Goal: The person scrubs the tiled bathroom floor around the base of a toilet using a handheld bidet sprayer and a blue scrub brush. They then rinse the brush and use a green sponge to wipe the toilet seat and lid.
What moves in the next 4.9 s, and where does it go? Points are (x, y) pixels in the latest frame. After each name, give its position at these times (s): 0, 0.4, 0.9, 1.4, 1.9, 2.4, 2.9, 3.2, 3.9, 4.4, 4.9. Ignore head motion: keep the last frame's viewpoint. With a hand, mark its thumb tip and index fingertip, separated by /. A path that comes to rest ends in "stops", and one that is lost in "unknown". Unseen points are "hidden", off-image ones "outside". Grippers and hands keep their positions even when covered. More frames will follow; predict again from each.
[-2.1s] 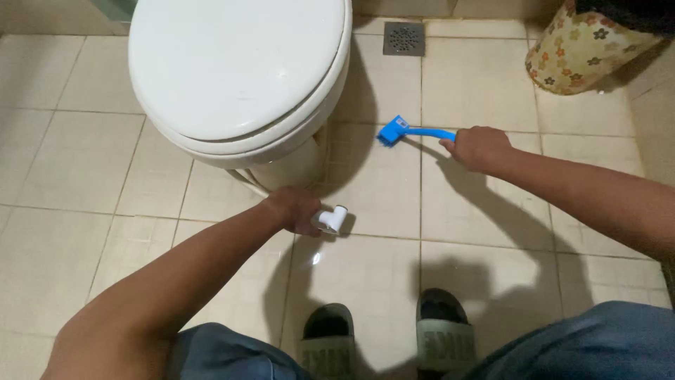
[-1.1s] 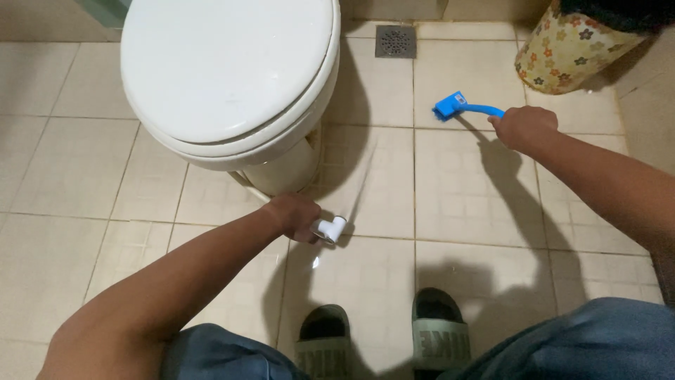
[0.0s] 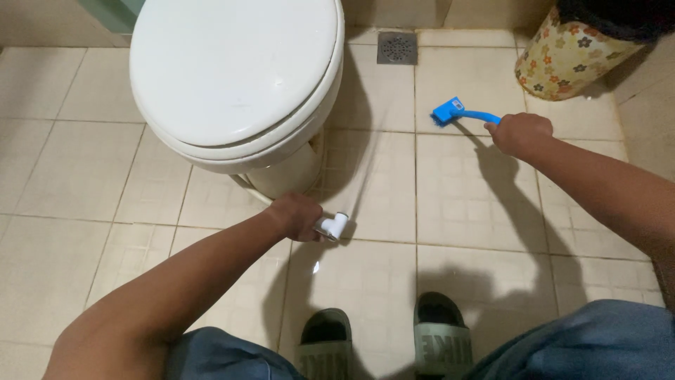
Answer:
blue scrub brush: (467, 113) (468, 117) (389, 162) (416, 137) (415, 128) (422, 117) (423, 122) (417, 127) (417, 134) (414, 144) (413, 145)
right hand: (487, 127)/(511, 138) (487, 129)/(508, 141) (419, 174)/(442, 180) (444, 150)/(468, 153) (451, 134)/(460, 159) (459, 120)/(472, 140) (471, 126)/(485, 149) (463, 130)/(476, 155) (462, 137)/(480, 158) (459, 142)/(478, 162) (458, 141)/(479, 161)

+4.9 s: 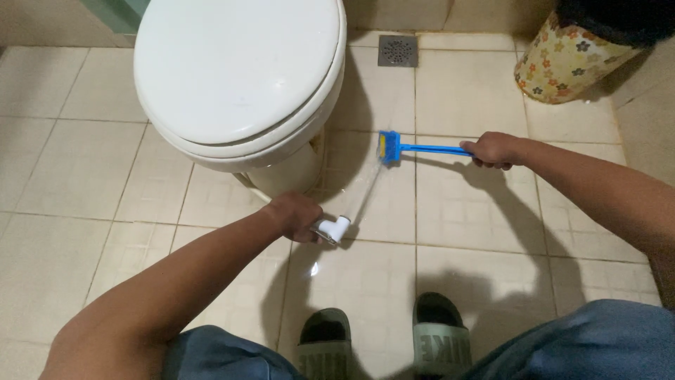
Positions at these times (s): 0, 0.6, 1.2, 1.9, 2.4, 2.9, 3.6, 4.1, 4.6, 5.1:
blue scrub brush: (417, 148) (433, 128) (427, 130) (410, 138) (425, 132) (426, 134) (428, 135) (429, 135) (428, 135) (422, 132)
right hand: (462, 145)/(482, 165) (459, 132)/(477, 137) (447, 144)/(458, 156) (436, 151)/(450, 149) (450, 141)/(463, 140) (452, 143)/(464, 144) (455, 143)/(468, 147) (456, 146)/(470, 149) (454, 146)/(470, 152) (452, 141)/(468, 150)

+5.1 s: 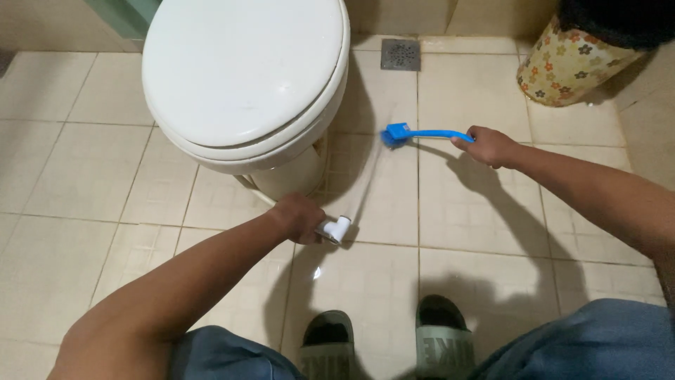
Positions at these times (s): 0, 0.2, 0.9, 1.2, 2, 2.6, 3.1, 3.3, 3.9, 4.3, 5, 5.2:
blue scrub brush: (421, 133) (417, 132) (393, 150) (376, 172) (395, 151) (404, 142) (403, 139) (405, 139) (423, 135) (447, 117) (420, 132) (460, 116)
right hand: (451, 142)/(467, 151) (450, 136)/(459, 150) (438, 146)/(452, 162) (420, 164)/(439, 178) (437, 146)/(455, 161) (440, 142)/(461, 156) (440, 140)/(459, 155) (440, 140)/(460, 155) (447, 144)/(462, 149) (467, 128)/(480, 131) (447, 141)/(463, 150) (475, 127)/(496, 145)

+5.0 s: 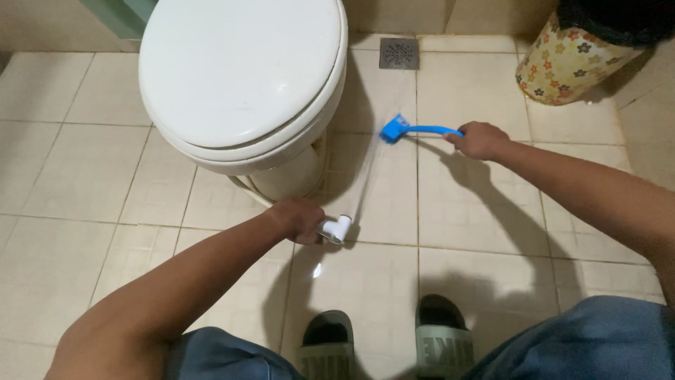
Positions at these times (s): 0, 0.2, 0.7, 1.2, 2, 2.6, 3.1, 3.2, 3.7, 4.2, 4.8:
blue scrub brush: (418, 129) (458, 112) (459, 115) (411, 144) (453, 122) (372, 171) (417, 139) (390, 158) (379, 169) (405, 149) (419, 138)
white handheld bidet sprayer: (334, 228) (337, 223) (339, 229) (334, 224) (329, 210) (329, 212) (322, 217) stops
left hand: (323, 244)/(314, 233) (326, 239)/(314, 230) (327, 245)/(324, 233) (314, 244)/(314, 229) (307, 217)/(309, 215) (309, 221)/(308, 218) (301, 224)/(296, 218) stops
right hand: (445, 137)/(461, 147) (473, 123)/(494, 142) (475, 130)/(497, 136) (439, 155)/(458, 164) (473, 137)/(491, 145) (403, 179)/(422, 177) (440, 154)/(460, 164) (419, 171)/(437, 173) (412, 175)/(430, 171) (433, 165)/(451, 169) (448, 150)/(470, 149)

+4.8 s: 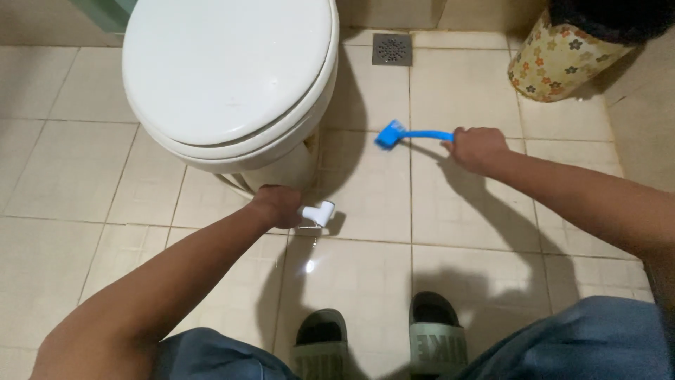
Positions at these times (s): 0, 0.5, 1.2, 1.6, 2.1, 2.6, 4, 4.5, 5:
blue scrub brush: (413, 134) (410, 142) (435, 126) (422, 128) (416, 131) stops
right hand: (443, 146)/(464, 145) (439, 154)/(452, 165) (464, 140)/(482, 144) (449, 156)/(466, 150) (448, 161)/(462, 151) stops

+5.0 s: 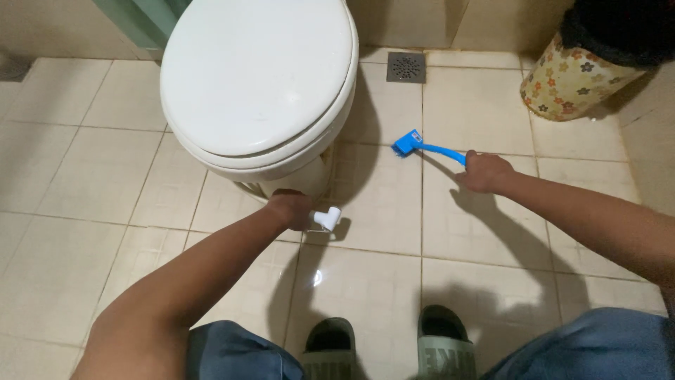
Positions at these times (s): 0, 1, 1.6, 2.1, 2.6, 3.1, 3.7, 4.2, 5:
blue scrub brush: (428, 148) (407, 158) (348, 203) (375, 169) (331, 163) (323, 166) (330, 160) (317, 166) (346, 167)
white handheld bidet sprayer: (326, 220) (362, 216) (349, 214) (338, 215) (328, 222) (328, 229) (304, 220) (309, 221) (316, 209)
left hand: (303, 227)/(303, 218) (352, 234)/(342, 205) (339, 233)/(330, 209) (325, 234)/(312, 224) (313, 239)/(305, 230) (311, 245)/(304, 233) (289, 239)/(281, 230) (295, 239)/(285, 233) (319, 238)/(289, 230)
right hand: (458, 176)/(472, 164) (417, 178)/(422, 164) (379, 245)/(375, 219) (389, 195)/(391, 172) (345, 186)/(340, 167) (340, 189)/(337, 177) (346, 182)/(345, 182) (340, 196)/(329, 170) (374, 192)/(364, 167)

